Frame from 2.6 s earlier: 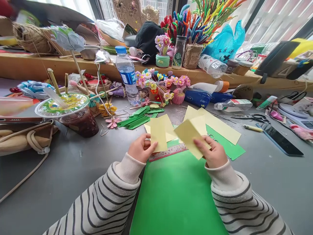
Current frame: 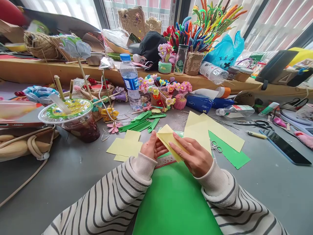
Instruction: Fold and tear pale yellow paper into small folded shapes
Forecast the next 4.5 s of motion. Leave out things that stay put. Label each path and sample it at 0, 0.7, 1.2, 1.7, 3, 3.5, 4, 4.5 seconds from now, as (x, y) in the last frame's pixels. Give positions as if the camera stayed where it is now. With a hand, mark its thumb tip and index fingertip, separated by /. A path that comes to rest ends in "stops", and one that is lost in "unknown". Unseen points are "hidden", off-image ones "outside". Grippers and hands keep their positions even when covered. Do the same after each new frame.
creased pale yellow paper square: (170, 142) (183, 163) (182, 164) (182, 164) (180, 156) (181, 158) (182, 166) (184, 172)
left hand: (157, 131)/(166, 135) (181, 154)/(182, 153) (181, 154)/(181, 154) (182, 154)/(182, 154) (177, 148)/(176, 150) (178, 148)/(177, 149) (178, 150)/(176, 152) (179, 153)/(178, 154)
right hand: (181, 153)/(170, 144) (184, 146)/(181, 148) (183, 147)/(182, 148) (182, 147)/(185, 151) (177, 155)/(176, 155) (179, 152)/(181, 156) (180, 153)/(185, 158) (178, 158)/(184, 163)

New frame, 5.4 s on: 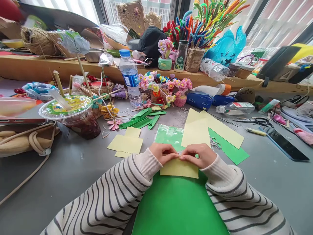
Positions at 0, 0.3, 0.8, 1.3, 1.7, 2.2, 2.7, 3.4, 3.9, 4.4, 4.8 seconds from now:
creased pale yellow paper square: (179, 167) (181, 162) (179, 161) (186, 153) (177, 158) (178, 157) (180, 154) (181, 159) (179, 157) (175, 151) (181, 164)
left hand: (179, 156)/(178, 157) (179, 152)/(177, 154) (178, 151)/(175, 153) (167, 137)/(167, 136) (175, 149)/(175, 151) (175, 148)/(177, 149) (173, 145)/(174, 142) (177, 152)/(177, 154) (175, 150)/(175, 152) (171, 145)/(170, 147) (178, 153)/(176, 154)
right hand: (181, 157)/(182, 159) (192, 151)/(193, 154) (182, 151)/(183, 153) (190, 144)/(191, 147) (188, 148)/(186, 150) (185, 150)/(183, 151) (190, 147)/(189, 149) (186, 152)/(183, 153) (190, 150)/(187, 151) (200, 140)/(198, 141) (185, 150)/(184, 153)

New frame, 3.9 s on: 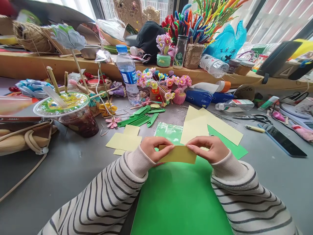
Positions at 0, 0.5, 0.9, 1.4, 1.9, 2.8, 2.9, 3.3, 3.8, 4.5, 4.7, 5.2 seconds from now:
creased pale yellow paper square: (178, 154) (173, 148) (179, 161) (181, 162) (192, 151) (176, 162) (176, 164) (184, 151) (180, 157) (179, 144) (180, 146) (179, 146)
left hand: (173, 147)/(174, 149) (170, 143)/(169, 145) (177, 150)/(175, 152) (175, 152)/(173, 154) (169, 144)/(167, 147) (176, 153)/(173, 156) (176, 152)/(174, 155) (171, 143)/(169, 146) (176, 149)/(174, 145) (177, 148)/(175, 134) (184, 157)/(176, 133) (184, 157)/(182, 139)
right hand: (189, 148)/(186, 149) (199, 137)/(197, 138) (184, 148)/(183, 151) (186, 148)/(186, 151) (198, 140)/(197, 144) (192, 140)/(190, 142) (188, 143)/(187, 147) (195, 138)/(194, 141) (190, 141)/(189, 145) (183, 146)/(184, 151) (182, 147)/(184, 152) (181, 146)/(179, 148)

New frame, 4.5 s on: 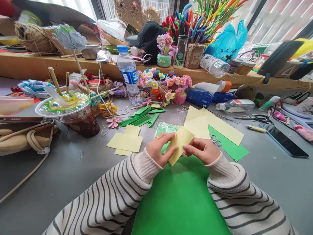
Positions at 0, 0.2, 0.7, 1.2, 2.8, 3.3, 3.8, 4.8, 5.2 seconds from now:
creased pale yellow paper square: (179, 144) (180, 146) (180, 146) (180, 146) (184, 151) (184, 151) (184, 152) (179, 162) (180, 164)
left hand: (177, 148)/(175, 134) (184, 157)/(176, 133) (184, 157)/(183, 139) (185, 155)/(189, 146) unknown
right hand: (183, 146)/(184, 151) (183, 147)/(185, 152) (181, 146)/(180, 148) (182, 145)/(182, 149) (186, 141)/(184, 140) (186, 141)/(183, 141) (186, 142)/(183, 141) (183, 143)/(180, 145) (182, 141)/(182, 147)

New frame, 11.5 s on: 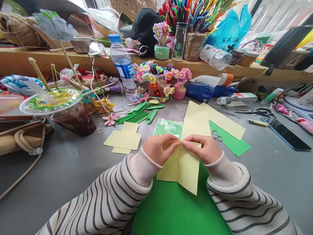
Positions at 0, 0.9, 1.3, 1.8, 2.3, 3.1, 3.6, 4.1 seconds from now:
creased pale yellow paper square: (179, 164) (178, 164) (178, 166) (178, 165) (177, 163) (177, 161) (151, 138) hidden
left hand: (178, 143)/(179, 142) (178, 143)/(178, 144) (176, 143)/(178, 143) (178, 143)/(178, 143) (177, 145)/(176, 133) (176, 145)/(172, 129) (149, 127)/(143, 126) unknown
right hand: (182, 142)/(182, 145) (181, 143)/(181, 146) (181, 143)/(181, 147) (181, 143)/(181, 147) (182, 142)/(182, 145) (183, 140)/(182, 143) (179, 157)/(175, 146) (176, 156)/(173, 150)

